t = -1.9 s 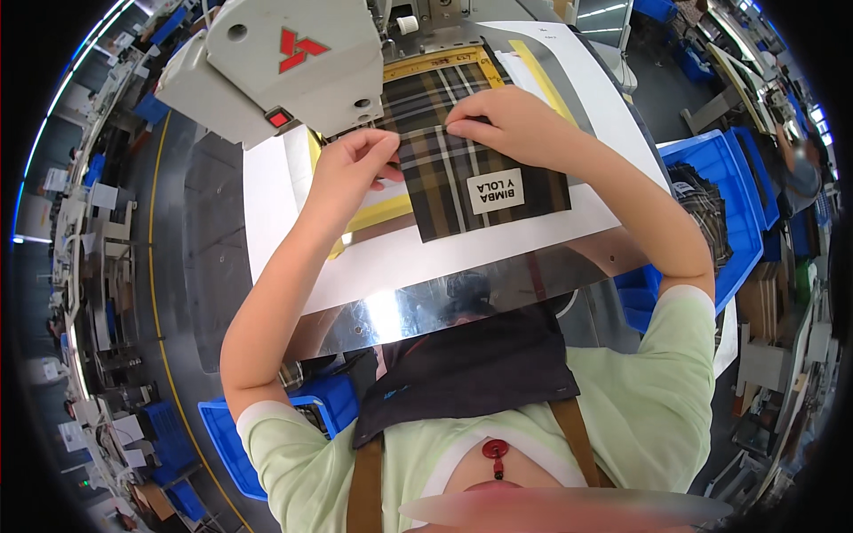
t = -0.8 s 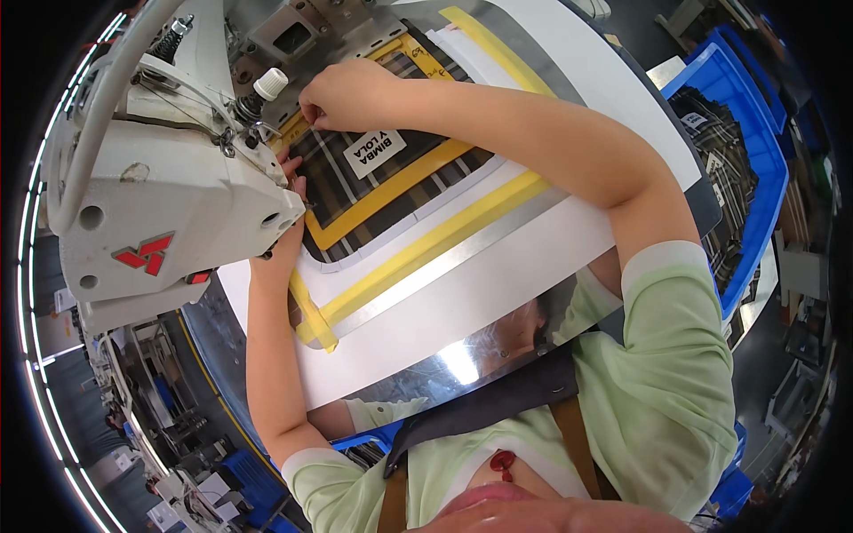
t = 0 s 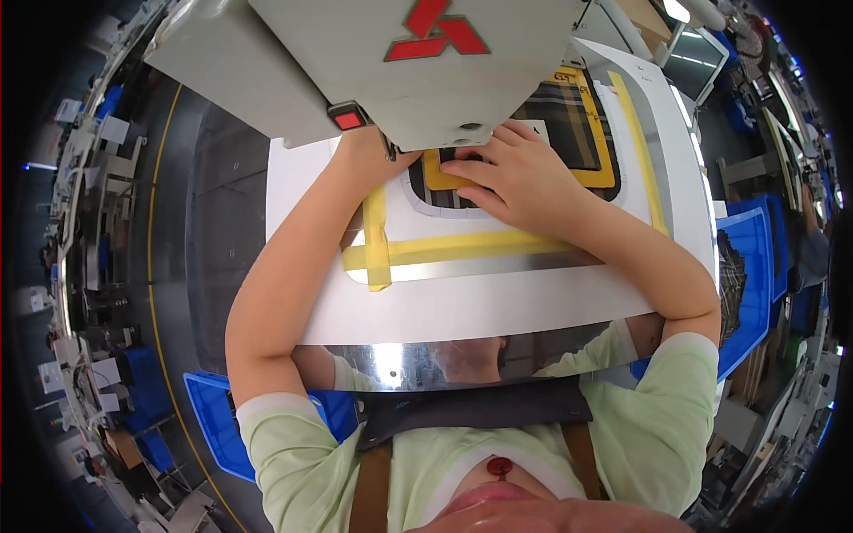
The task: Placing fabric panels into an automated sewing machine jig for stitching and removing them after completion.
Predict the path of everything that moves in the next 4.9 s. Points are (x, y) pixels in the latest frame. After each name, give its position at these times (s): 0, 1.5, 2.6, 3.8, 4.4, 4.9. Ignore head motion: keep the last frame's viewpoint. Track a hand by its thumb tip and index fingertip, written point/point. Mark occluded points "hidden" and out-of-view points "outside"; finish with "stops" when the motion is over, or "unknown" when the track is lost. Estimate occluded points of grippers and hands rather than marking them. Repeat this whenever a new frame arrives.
small plaid pocket piece with white label: (520, 128) (490, 122) (526, 121) (528, 112) (516, 152) (511, 196)
large plaid fabric panel: (520, 141) (520, 141) (520, 141) (520, 141) (519, 166) (515, 213)
left hand: (422, 134)/(426, 110) (359, 115)/(365, 106) (404, 137)/(429, 106) (422, 126)/(438, 96) (411, 136)/(418, 110) (411, 145)/(406, 119)
right hand: (467, 188)/(455, 169) (445, 191)/(434, 169) (478, 187)/(458, 165) (482, 173)/(466, 153) (488, 156)/(478, 145) (476, 178)/(461, 154)

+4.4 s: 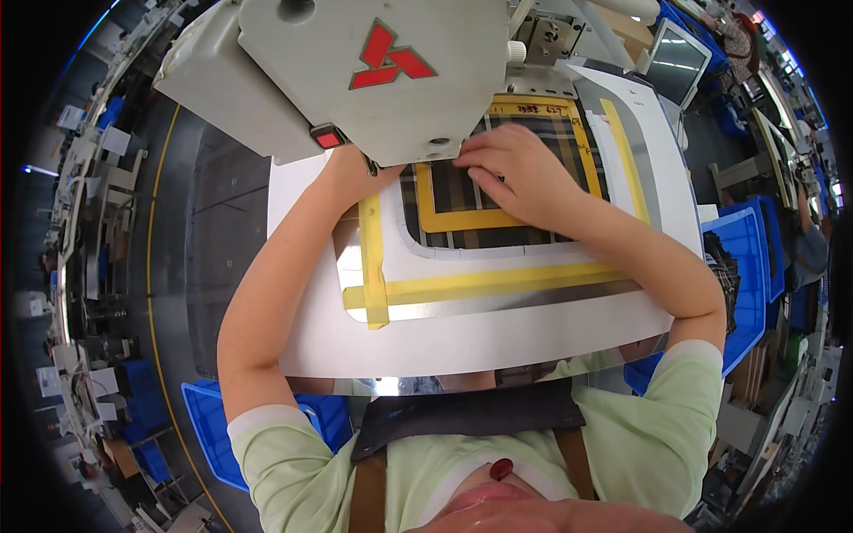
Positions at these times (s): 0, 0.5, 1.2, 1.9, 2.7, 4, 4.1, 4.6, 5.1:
small plaid pocket piece with white label: (504, 168) (499, 211) (499, 226) (508, 215) (505, 217) (508, 218) (507, 219) (505, 218) (485, 216)
large plaid fabric panel: (504, 181) (500, 226) (498, 241) (514, 236) (516, 236) (507, 238) (506, 238) (512, 234) (501, 233)
left hand: (404, 156)/(410, 130) (403, 164)/(399, 139) (400, 176)/(393, 154) (485, 231)/(494, 186) (485, 237)/(498, 189) (475, 231)/(477, 193) (473, 229)/(474, 192) (466, 227)/(473, 193) (446, 225)/(448, 194)
right hand: (476, 173)/(467, 163) (464, 195)/(450, 172) (469, 210)/(453, 186) (538, 232)/(545, 185) (558, 203)/(568, 176) (567, 215)/(574, 186) (565, 215)/(572, 185) (561, 219)/(569, 185) (538, 222)/(550, 186)

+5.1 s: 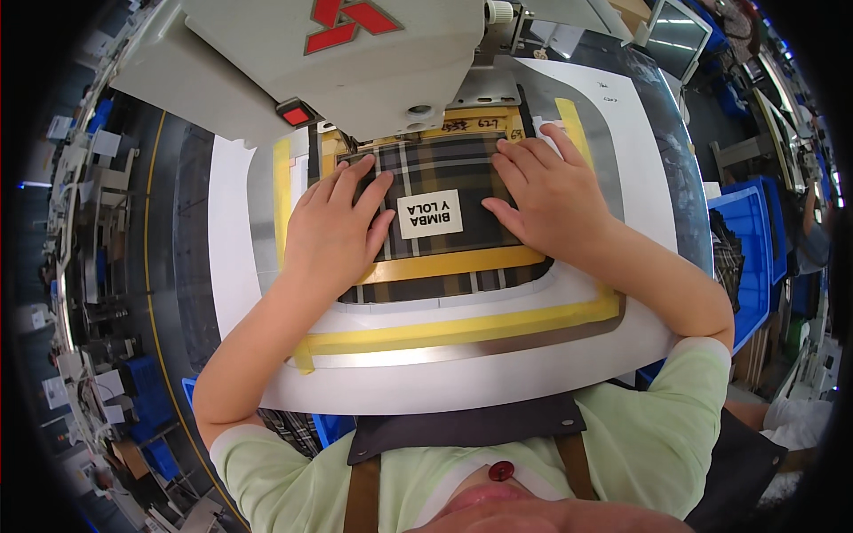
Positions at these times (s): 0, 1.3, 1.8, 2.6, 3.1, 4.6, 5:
small plaid pocket piece with white label: (426, 197) (445, 198) (439, 197) (437, 195) (436, 198) (418, 161) (403, 136)
large plaid fabric panel: (426, 219) (446, 216) (444, 212) (440, 213) (439, 215) (421, 175) (412, 151)
left hand: (385, 211)/(385, 177) (467, 203)/(466, 162) (492, 194)/(513, 154) (496, 231)/(510, 214) (496, 228)/(508, 199) (482, 229)/(488, 189) (477, 198)/(473, 153)
right hand: (490, 200)/(504, 159) (527, 220)/(522, 176) (537, 274)/(530, 239) (549, 247)/(543, 229) (544, 265)/(535, 254) (537, 194)/(532, 187) (535, 154)/(529, 148)

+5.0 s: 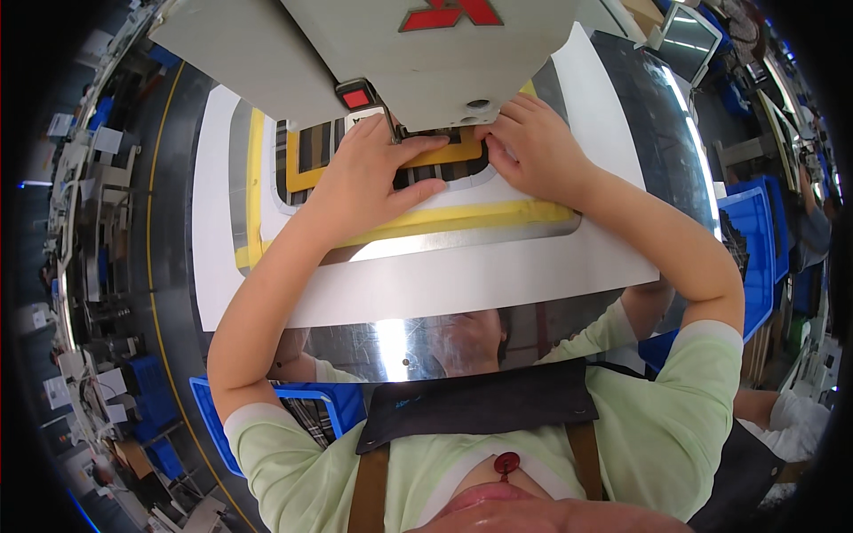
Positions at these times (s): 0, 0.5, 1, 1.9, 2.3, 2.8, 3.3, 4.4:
small plaid pocket piece with white label: (365, 128) (370, 121) (345, 135) (370, 113) (370, 113) (370, 113) (527, 93) (572, 266)
large plaid fabric panel: (373, 141) (376, 134) (350, 145) (374, 129) (374, 129) (374, 129) (510, 103) (568, 254)
left hand: (435, 184)/(432, 141) (433, 182)/(429, 138) (388, 225)/(387, 174) (319, 279)/(332, 245) (322, 290)/(336, 269) (325, 294)/(338, 274) (331, 294)/(345, 277) (470, 292)/(497, 276)
right hand: (495, 139)/(488, 133) (499, 139)/(492, 134) (481, 155)/(478, 129) (490, 171)/(491, 117) (497, 173)/(496, 117) (497, 165)/(495, 128) (651, 112)/(646, 108) (644, 283)/(680, 264)

